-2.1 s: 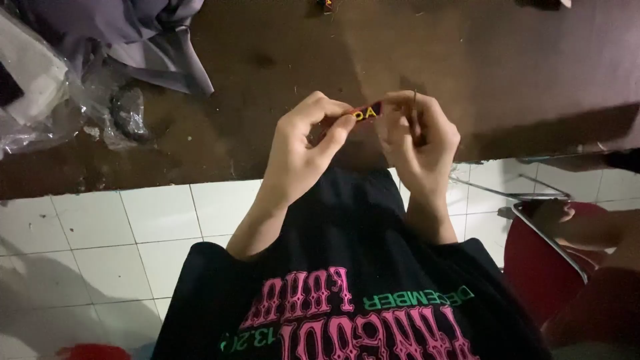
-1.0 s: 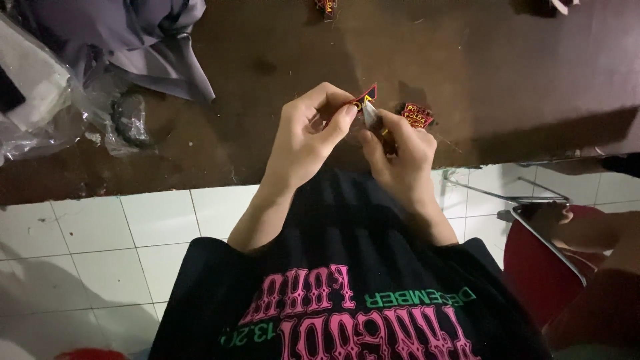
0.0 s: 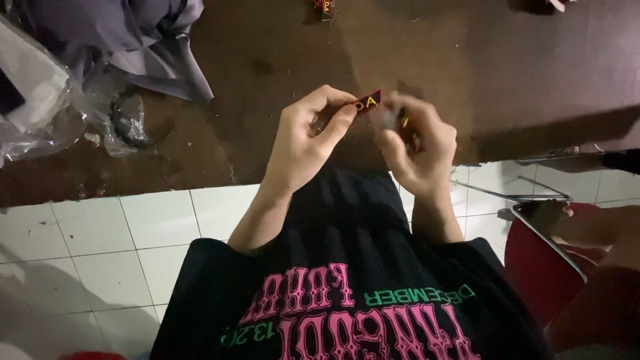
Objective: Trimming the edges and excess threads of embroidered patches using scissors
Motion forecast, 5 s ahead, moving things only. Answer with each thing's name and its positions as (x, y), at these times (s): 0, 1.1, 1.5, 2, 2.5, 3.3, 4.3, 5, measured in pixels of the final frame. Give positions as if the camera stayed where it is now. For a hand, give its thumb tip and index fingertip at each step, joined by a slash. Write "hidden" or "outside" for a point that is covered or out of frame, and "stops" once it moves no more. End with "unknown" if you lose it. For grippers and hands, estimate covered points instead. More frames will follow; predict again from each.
metal thread snips: (396, 120) (388, 126) (385, 126) (373, 126) (374, 128) (380, 127) (378, 131) (380, 132)
embroidered POLDA patch: (356, 106) (380, 99) (376, 100) (366, 93) (371, 103) (374, 105) (375, 109) (374, 111)
right hand: (384, 127)/(389, 104) (370, 136)/(394, 123) (366, 135)/(388, 123) (359, 133)/(370, 121) (360, 136)/(373, 123) (363, 137)/(381, 122) (363, 138)/(380, 126) (368, 136)/(380, 129)

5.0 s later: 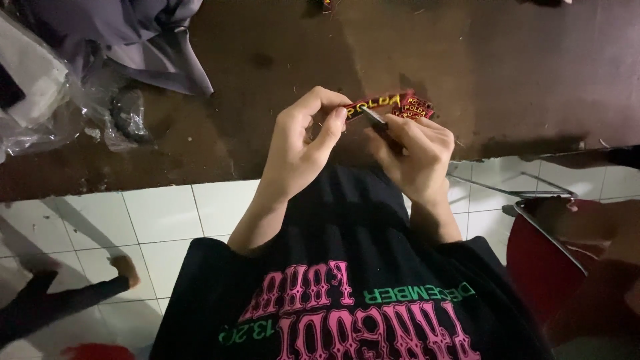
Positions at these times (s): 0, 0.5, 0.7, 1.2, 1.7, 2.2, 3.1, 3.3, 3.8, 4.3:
metal thread snips: (380, 126) (406, 110) (419, 109) (384, 120) (379, 122) (375, 120) (380, 120) (371, 119) (422, 102) (425, 109)
embroidered POLDA patch: (374, 104) (368, 113) (372, 114) (361, 97) (363, 95) (363, 98) (362, 100) (364, 99) (363, 109) (366, 111)
left hand: (342, 112)/(354, 112) (369, 114)/(367, 116) (341, 97)/(364, 116) (345, 103)/(354, 101) (344, 105)/(354, 107) (346, 111)/(354, 109) (340, 108)/(350, 106) (344, 109)/(354, 109) (360, 119)/(362, 111) (339, 99)/(360, 116)
right hand: (369, 130)/(380, 123) (382, 114)/(385, 120) (390, 114)/(395, 123) (362, 132)/(389, 113) (366, 130)/(388, 116) (360, 128)/(372, 118) (364, 128)/(375, 115) (359, 130)/(374, 115) (376, 108)/(377, 112) (383, 111)/(388, 120)

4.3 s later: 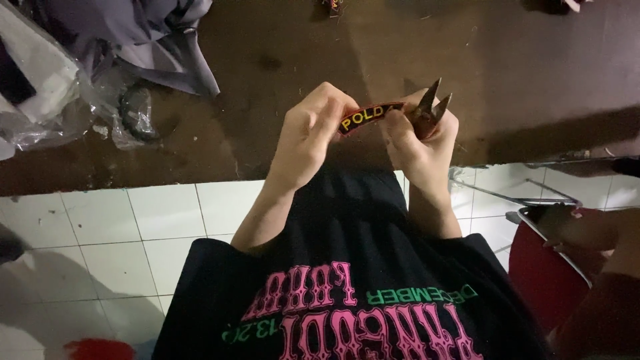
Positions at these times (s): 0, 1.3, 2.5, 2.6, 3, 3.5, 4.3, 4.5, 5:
metal thread snips: (428, 113) (375, 119) (366, 126) (372, 125) (375, 124) (439, 115) (410, 148) (426, 158) (432, 113)
embroidered POLDA patch: (369, 114) (358, 98) (356, 101) (356, 103) (360, 106) (373, 116) (370, 123) stops
left hand: (342, 101)/(363, 119) (339, 106)/(345, 108) (337, 108)/(348, 110) (334, 109)/(347, 111) (340, 111)/(351, 113) (354, 122)/(367, 120) (365, 128)/(382, 120) (366, 130)/(384, 120) (373, 124)/(389, 118)
right hand: (387, 114)/(391, 123) (356, 130)/(378, 114) (359, 137)/(368, 120) (363, 137)/(373, 121) (367, 135)/(381, 124) (404, 121)/(407, 110) (390, 145)/(412, 132) (401, 131)/(407, 127) (411, 113)/(401, 118)

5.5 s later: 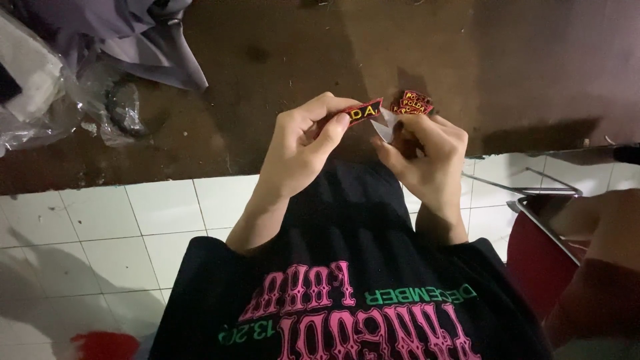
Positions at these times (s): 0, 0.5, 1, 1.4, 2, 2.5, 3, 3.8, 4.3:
metal thread snips: (392, 130) (394, 132) (399, 132) (421, 114) (407, 116) (425, 112) (421, 114) (424, 115) (382, 127)
embroidered POLDA patch: (350, 115) (346, 115) (346, 114) (354, 122) (350, 119) (360, 118) (366, 117) (365, 117) (355, 108)
left hand: (348, 120)/(365, 111) (344, 120)/(362, 111) (343, 119)/(360, 111) (352, 125)/(369, 121) (364, 120)/(361, 119) (353, 118)/(356, 119) (323, 91)/(346, 110) (355, 117)/(365, 114) (346, 107)/(354, 111)
right hand: (372, 136)/(393, 132) (374, 136)/(392, 134) (382, 130)/(397, 137) (385, 104)/(386, 110) (372, 114)/(381, 123) (385, 110)/(384, 128) (381, 112)/(379, 119) (386, 112)/(384, 124) (359, 142)/(387, 131)

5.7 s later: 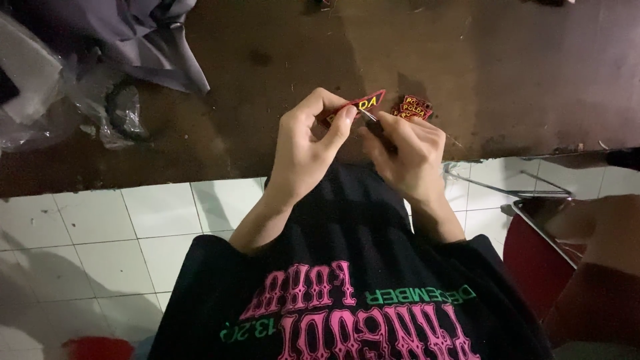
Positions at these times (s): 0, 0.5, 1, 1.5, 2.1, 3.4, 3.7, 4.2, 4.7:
metal thread snips: (376, 125) (380, 127) (381, 130) (379, 129) (434, 105) (396, 136) (391, 139) (370, 136) (388, 128)
embroidered POLDA patch: (355, 107) (356, 109) (358, 110) (359, 110) (361, 114) (359, 124) (364, 128) (354, 134) (364, 141)
left hand: (351, 111)/(354, 115) (349, 113)/(356, 116) (351, 111)/(360, 116) (352, 112)/(359, 115) (353, 115)/(362, 118) (348, 120)/(354, 110) (346, 126)/(351, 115) (357, 134)/(360, 130) (358, 130)/(362, 126)
right hand: (363, 129)/(373, 117) (363, 135)/(379, 119) (362, 139)/(381, 124) (365, 139)/(380, 128) (399, 116)/(404, 87) (380, 137)/(375, 134) (374, 145)/(372, 139) (364, 151)/(373, 146) (384, 133)/(380, 142)

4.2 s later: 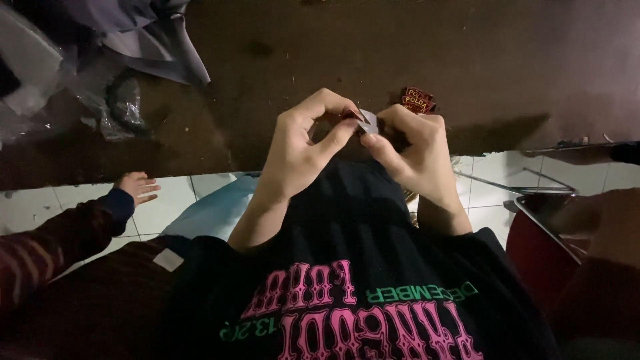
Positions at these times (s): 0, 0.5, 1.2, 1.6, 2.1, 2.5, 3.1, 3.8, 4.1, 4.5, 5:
metal thread snips: (370, 123) (388, 115) (412, 112) (421, 96) (416, 105) (394, 100) (412, 109) (447, 94) (411, 57) (355, 12) (353, 22)
embroidered POLDA patch: (354, 118) (364, 125) (358, 114) (364, 113) (358, 117) (359, 119) (360, 116) (406, 95) (406, 95) hidden hidden
embroidered POLDA patch: hidden hidden hidden hidden hidden hidden hidden hidden outside outside (308, 0)
left hand: (356, 120)/(360, 115) (358, 115)/(362, 111) (309, 77)/(336, 108) (342, 102)/(352, 129) (355, 122)/(364, 122) (356, 113)/(362, 126) (363, 114)/(366, 121) (296, 87)/(311, 96) (285, 116)/(296, 122) (305, 124)/(314, 131) (298, 118)/(307, 120)
right hand: (364, 138)/(373, 134) (384, 120)/(381, 131) (383, 119)/(386, 126) (393, 101)/(391, 121) (382, 109)/(380, 125) (370, 101)/(372, 118) (375, 113)/(377, 117) (440, 94)/(441, 112) (414, 73)/(410, 74) (359, 24)/(349, 7) (341, 44)/(351, 49)

